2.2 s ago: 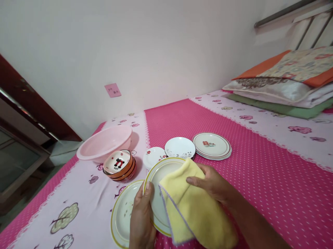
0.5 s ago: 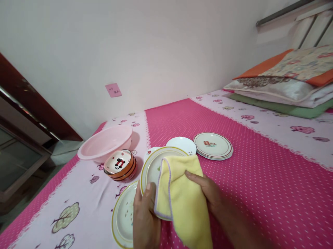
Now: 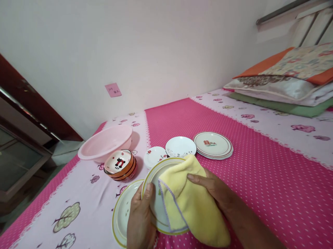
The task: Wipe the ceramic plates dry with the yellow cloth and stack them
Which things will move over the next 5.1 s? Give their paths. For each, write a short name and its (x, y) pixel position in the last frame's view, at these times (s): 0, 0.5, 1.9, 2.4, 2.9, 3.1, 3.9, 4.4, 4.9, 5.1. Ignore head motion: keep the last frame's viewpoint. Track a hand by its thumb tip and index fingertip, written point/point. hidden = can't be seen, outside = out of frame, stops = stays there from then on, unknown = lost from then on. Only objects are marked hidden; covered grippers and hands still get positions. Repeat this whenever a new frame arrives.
yellow cloth: (191, 199) (183, 193) (177, 187) (173, 186) (182, 180) (185, 175) (193, 193) (188, 196) (196, 176) (198, 184)
yellow-rimmed floral plate: (170, 195) (166, 179) (167, 188) (161, 177) (162, 176) (166, 175) (178, 179) (174, 179) (180, 186) (183, 190)
left hand: (155, 181)/(156, 174) (151, 183)/(154, 176) (153, 185)/(156, 171) (148, 184)/(154, 168) (151, 186)/(154, 172) (152, 185)/(157, 173) (158, 182)/(163, 170) (154, 182)/(160, 167) (163, 188)/(170, 175) (171, 183)/(176, 173)
right hand: (188, 176)/(177, 167) (184, 176)/(168, 172) (190, 188)/(171, 179) (178, 218)/(171, 179) (169, 194)/(159, 188) (169, 195)/(164, 196) (194, 165)/(192, 152) (195, 166)/(190, 152) (176, 188)/(161, 175) (189, 175)/(176, 159)

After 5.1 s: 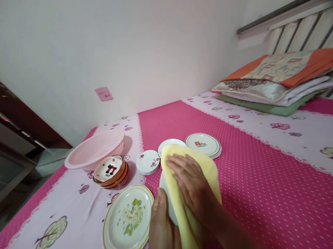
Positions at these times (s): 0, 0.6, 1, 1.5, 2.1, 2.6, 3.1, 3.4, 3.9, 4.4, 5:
yellow cloth: (187, 187) (177, 195) (183, 189) (188, 212) (174, 210) (175, 199) (166, 195) (185, 182) (188, 219) (190, 209) (190, 209)
yellow-rimmed floral plate: (174, 194) (151, 180) (159, 182) (174, 190) (153, 179) (158, 170) (143, 179) (143, 182) (150, 184) (141, 180) (184, 187)
left hand: (163, 188)/(168, 176) (127, 193)/(138, 174) (145, 191)/(148, 179) (160, 185)/(164, 177) (128, 192)/(138, 175) (138, 185)/(147, 175) (137, 193)/(137, 183) (133, 192)/(130, 179) (138, 190)/(134, 178) (135, 190)/(136, 177) (149, 187)/(150, 176)
right hand: (179, 178)/(166, 163) (166, 194)/(158, 173) (156, 210)/(144, 190) (181, 171)/(173, 155) (180, 170)/(170, 164) (179, 184)/(173, 181) (168, 193)/(160, 192) (193, 175)/(181, 167) (183, 194)/(176, 190) (173, 190)/(168, 172) (194, 159)/(184, 160)

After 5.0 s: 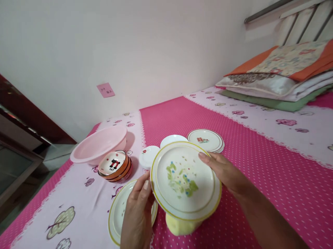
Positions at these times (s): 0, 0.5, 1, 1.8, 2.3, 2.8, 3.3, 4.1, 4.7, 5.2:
yellow cloth: (182, 224) (182, 224) (182, 224) (182, 224) (182, 224) (182, 224) (182, 224) (191, 190) (191, 188) (190, 187)
yellow-rimmed floral plate: (186, 181) (168, 173) (178, 154) (212, 142) (209, 142) (205, 140) stops
yellow-rimmed floral plate: (129, 211) (129, 211) (129, 211) (129, 211) (129, 211) (129, 211) (129, 211) (129, 211) (138, 225) (127, 229)
left hand: (151, 180)/(152, 170) (147, 178)/(146, 170) (165, 177)/(158, 166) (160, 178)/(162, 174) (159, 179)/(162, 175) (157, 179)/(162, 175) (104, 191)/(106, 186) (107, 198)/(105, 198) (120, 207)/(114, 221) (106, 210)/(101, 224)
right hand: (197, 153)/(186, 155) (189, 165)/(185, 172) (199, 150)/(197, 156) (223, 146)/(223, 148) (216, 149)/(219, 147) (215, 151)/(219, 146) (192, 158)/(189, 156) (185, 210)/(171, 201) (180, 208)/(170, 204) (181, 208)/(170, 202)

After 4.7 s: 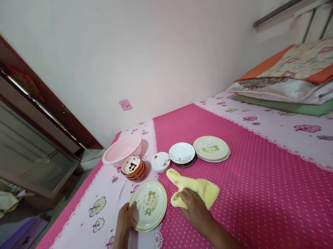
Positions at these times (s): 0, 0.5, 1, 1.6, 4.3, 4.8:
yellow cloth: (195, 190) (193, 188) (194, 188) (204, 182) hidden (232, 204)
yellow-rimmed floral plate: (148, 205) (141, 204) (143, 194) (147, 179) (147, 183) (150, 183)
left hand: (137, 200)/(134, 210) (128, 200)/(125, 210) (135, 195)/(138, 189) (135, 183)/(138, 176) (138, 185)/(140, 178) (144, 183)/(146, 175)
right hand: (185, 206)/(176, 202) (186, 206)/(177, 200) (184, 203)/(177, 198) (215, 172)/(211, 164) unknown

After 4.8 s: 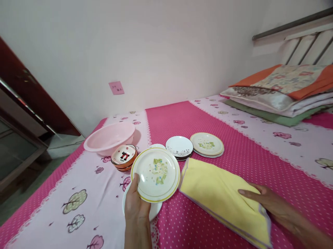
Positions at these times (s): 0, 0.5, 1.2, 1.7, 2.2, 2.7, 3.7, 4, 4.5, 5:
yellow cloth: (224, 196) (207, 190) (180, 181) (189, 175) (182, 175) (191, 173) (196, 173) (206, 198) (211, 188) (185, 186)
yellow-rimmed floral plate: (156, 174) (163, 176) (167, 176) (176, 182) (167, 174) (172, 177) (184, 186) (191, 206) (181, 187) (167, 171)
left hand: (139, 174)/(141, 166) (150, 172)/(150, 165) (156, 171)/(164, 162) (162, 169)/(169, 162) (152, 171)/(159, 162) unknown

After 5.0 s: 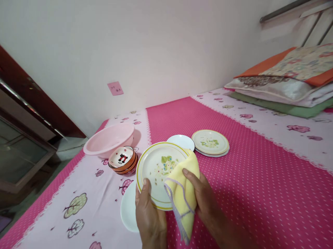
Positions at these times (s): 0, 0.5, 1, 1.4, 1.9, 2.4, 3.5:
yellow cloth: (184, 192) (207, 188) (189, 186) (190, 182) (193, 190) (177, 195) (179, 184)
yellow-rimmed floral plate: (163, 175) (182, 197) (163, 179) (166, 174) (171, 202) (156, 176) hidden
left hand: (149, 178)/(145, 170) (165, 180)/(166, 172) (146, 174)/(146, 167) (147, 175)/(148, 169) (156, 180)/(157, 176) (140, 178)/(139, 171) unknown
right hand: (182, 168)/(179, 166) (196, 175)/(186, 162) (184, 169)/(179, 164) (185, 167)/(182, 164) (184, 178)/(177, 169) (175, 172)/(172, 171) (171, 187)/(163, 168)

